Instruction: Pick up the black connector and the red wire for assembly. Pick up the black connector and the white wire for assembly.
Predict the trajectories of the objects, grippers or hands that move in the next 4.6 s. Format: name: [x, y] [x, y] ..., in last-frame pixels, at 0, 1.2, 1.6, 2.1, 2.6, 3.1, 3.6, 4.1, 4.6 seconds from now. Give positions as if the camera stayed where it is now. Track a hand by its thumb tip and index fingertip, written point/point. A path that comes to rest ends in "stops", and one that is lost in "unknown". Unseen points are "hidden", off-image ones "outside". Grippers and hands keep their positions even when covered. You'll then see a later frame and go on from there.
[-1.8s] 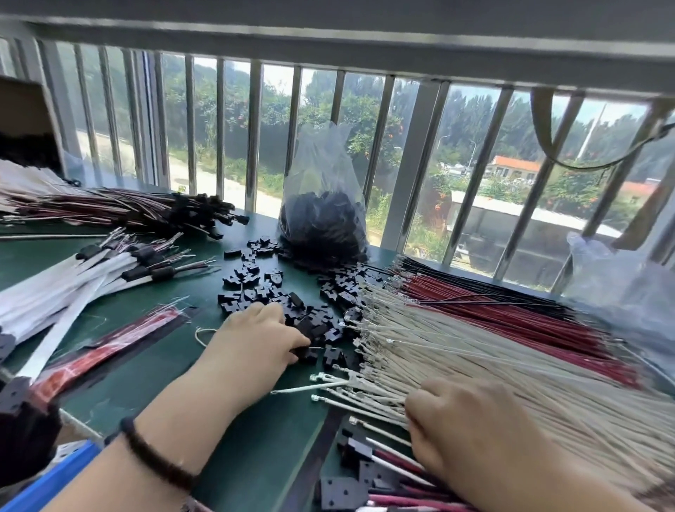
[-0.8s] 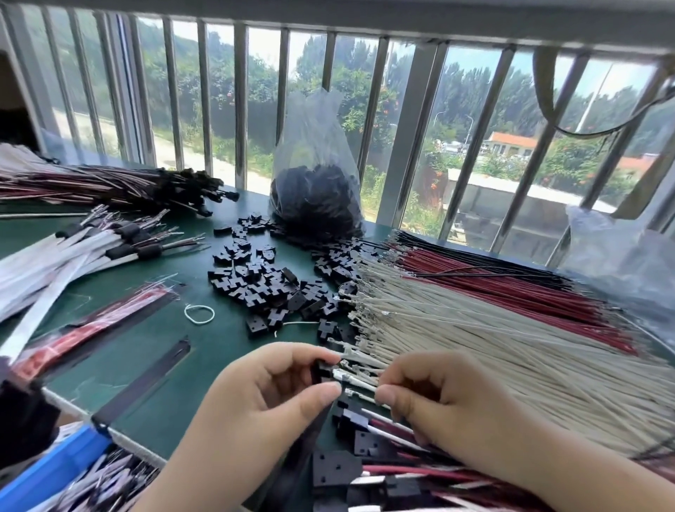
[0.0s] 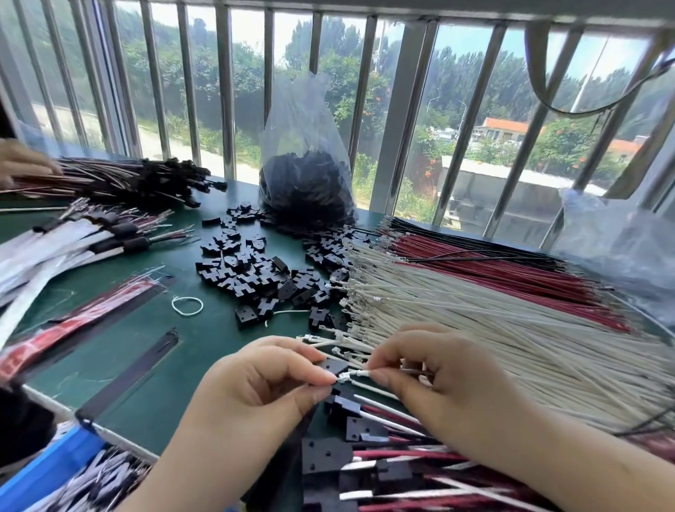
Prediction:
black connector: [331, 372] [348, 372] [347, 364] [346, 356] [345, 349] [348, 359] stops
white wire: [413, 373] [372, 373] [388, 371] [409, 369] [429, 367] [413, 370] [417, 377] [412, 378] [402, 380]
red wire: hidden hidden hidden hidden [490, 274] [530, 322] [516, 324] [518, 320] [524, 356]
left hand: [336, 401]/[341, 391] [368, 460]/[362, 368] unknown
right hand: [370, 383]/[363, 380] [355, 384]/[358, 367] unknown

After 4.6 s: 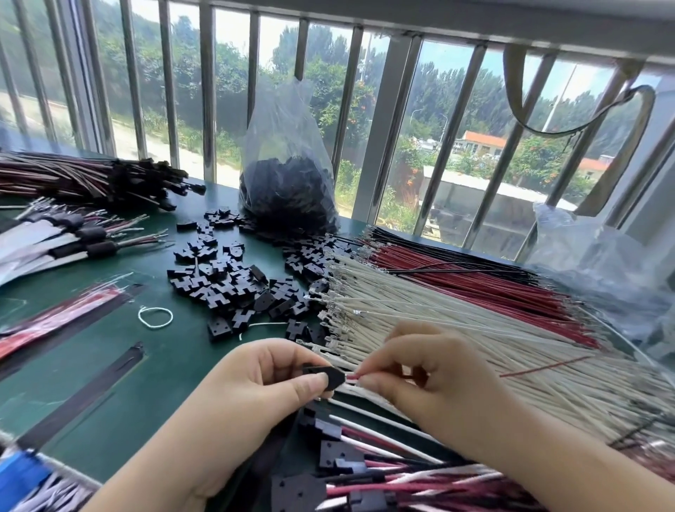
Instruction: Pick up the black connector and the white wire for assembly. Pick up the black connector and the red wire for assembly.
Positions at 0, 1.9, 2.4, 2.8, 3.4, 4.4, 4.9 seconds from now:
black connector: [324, 377] hidden [327, 383] [329, 383] [331, 389] [338, 385] [335, 384]
white wire: [380, 401] hidden [399, 401] [402, 404] [399, 413] [393, 407] [379, 403]
red wire: [501, 376] hidden [399, 388] [567, 408] [549, 410] [591, 425] [538, 418]
black wire: hidden hidden [510, 352] [506, 355] [489, 350] [481, 345] [472, 356]

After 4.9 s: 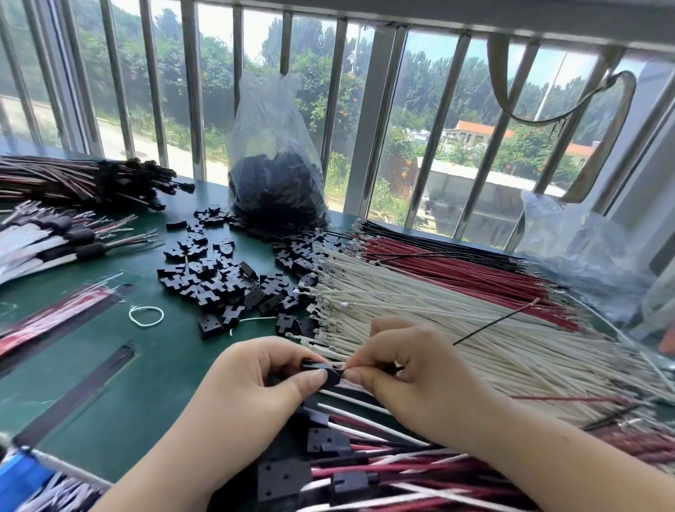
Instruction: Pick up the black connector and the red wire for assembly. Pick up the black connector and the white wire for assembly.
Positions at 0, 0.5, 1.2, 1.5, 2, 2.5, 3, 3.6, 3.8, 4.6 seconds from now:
black connector: [322, 374] [360, 346] outside stops
white wire: [364, 391] [456, 379] hidden hidden hidden hidden hidden hidden hidden hidden
red wire: [513, 398] [456, 372] hidden hidden hidden hidden hidden hidden hidden hidden
black wire: [456, 343] [422, 352] [507, 408] stops
black connector: [210, 324] [210, 324] [210, 324] [216, 325] [210, 316] [244, 369] [288, 389] [298, 388] [300, 393] [304, 396]
white wire: hidden hidden hidden [336, 394] [338, 397] [341, 378] [381, 385] stops
left hand: [329, 372]/[334, 361] [283, 324]/[315, 335] [197, 300]/[206, 315] [241, 323]/[239, 299] [228, 321]/[214, 305] [246, 394]/[261, 353] [280, 373]/[298, 375] [316, 414]/[316, 373] [315, 426]/[322, 381] [312, 444]/[308, 396]
right hand: [340, 373]/[345, 381] [417, 353]/[412, 369] [336, 387]/[346, 396] [337, 400]/[354, 411] [339, 398]/[350, 409] [345, 383]/[346, 391] [338, 393]/[335, 385] [342, 387]/[340, 386] [340, 391]/[339, 383] [341, 402]/[351, 408]

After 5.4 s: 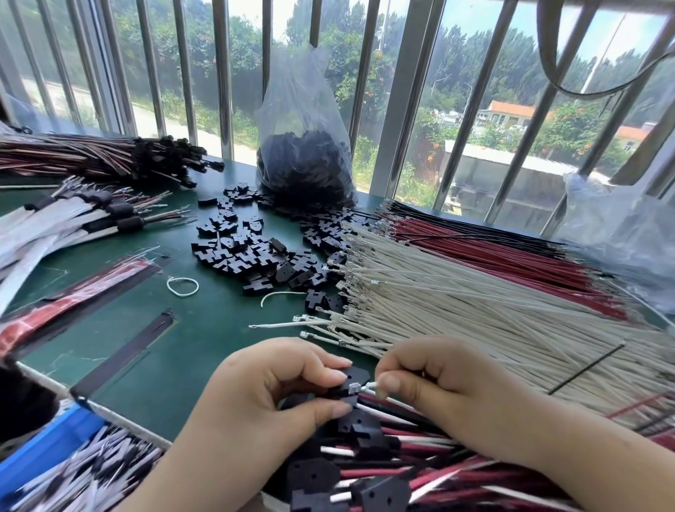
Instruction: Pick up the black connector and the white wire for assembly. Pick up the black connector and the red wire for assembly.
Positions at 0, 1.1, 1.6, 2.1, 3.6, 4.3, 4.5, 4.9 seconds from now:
black connector: [348, 384] [349, 373] [359, 366] [375, 344] [335, 331] [337, 333] [340, 337] [342, 339]
white wire: [373, 387] [371, 391] [380, 377] [385, 364] [430, 348] [442, 349] [441, 346] [439, 359]
red wire: hidden hidden hidden hidden [509, 273] [446, 208] [491, 258] hidden
left hand: [357, 425]/[345, 397] [371, 406]/[351, 387] [383, 371]/[396, 330] [383, 358]/[362, 360] [347, 326]/[336, 330] [333, 336]/[338, 325] [338, 336]/[342, 333] [345, 333]/[347, 329]
right hand: [365, 380]/[380, 408] [357, 377]/[374, 398] [376, 371]/[367, 370] [343, 351]/[333, 348] [375, 311]/[376, 315] [435, 206]/[427, 199] [426, 241]/[415, 237] [429, 245]/[431, 254]

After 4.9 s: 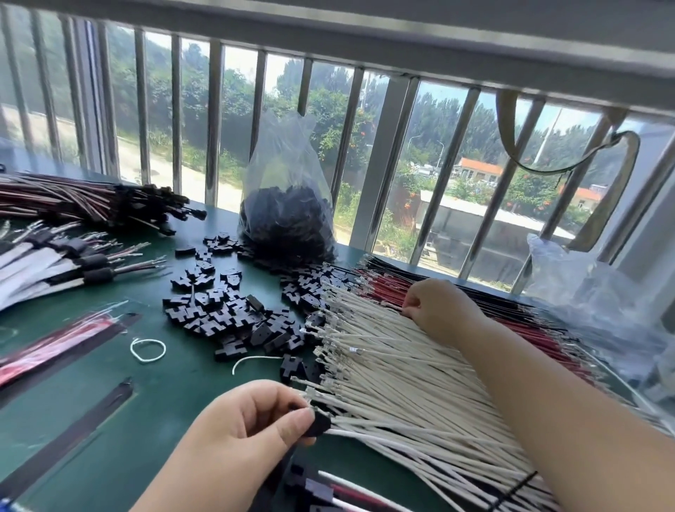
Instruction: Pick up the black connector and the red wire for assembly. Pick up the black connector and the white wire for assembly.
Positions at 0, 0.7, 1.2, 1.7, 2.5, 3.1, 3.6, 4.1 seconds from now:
white wire: [417, 449] [411, 447] [407, 452] [405, 455] [403, 464] [396, 451] [380, 446] [367, 448]
red wire: hidden hidden [409, 311] [444, 273] [485, 393] [495, 384] [492, 395] [484, 402]
left hand: [319, 417]/[322, 411] [318, 420]/[320, 418] [313, 428]/[319, 409] [322, 416]/[323, 400] [318, 439]/[327, 431] [339, 488]/[320, 419] [327, 463]/[319, 425] [341, 431]/[324, 422]
right hand: [406, 305]/[408, 315] [412, 305]/[408, 311] [409, 307]/[400, 308] [427, 265]/[414, 248] [358, 428]/[354, 437] [371, 419]/[363, 418] [365, 428]/[361, 423] [359, 437]/[354, 434]

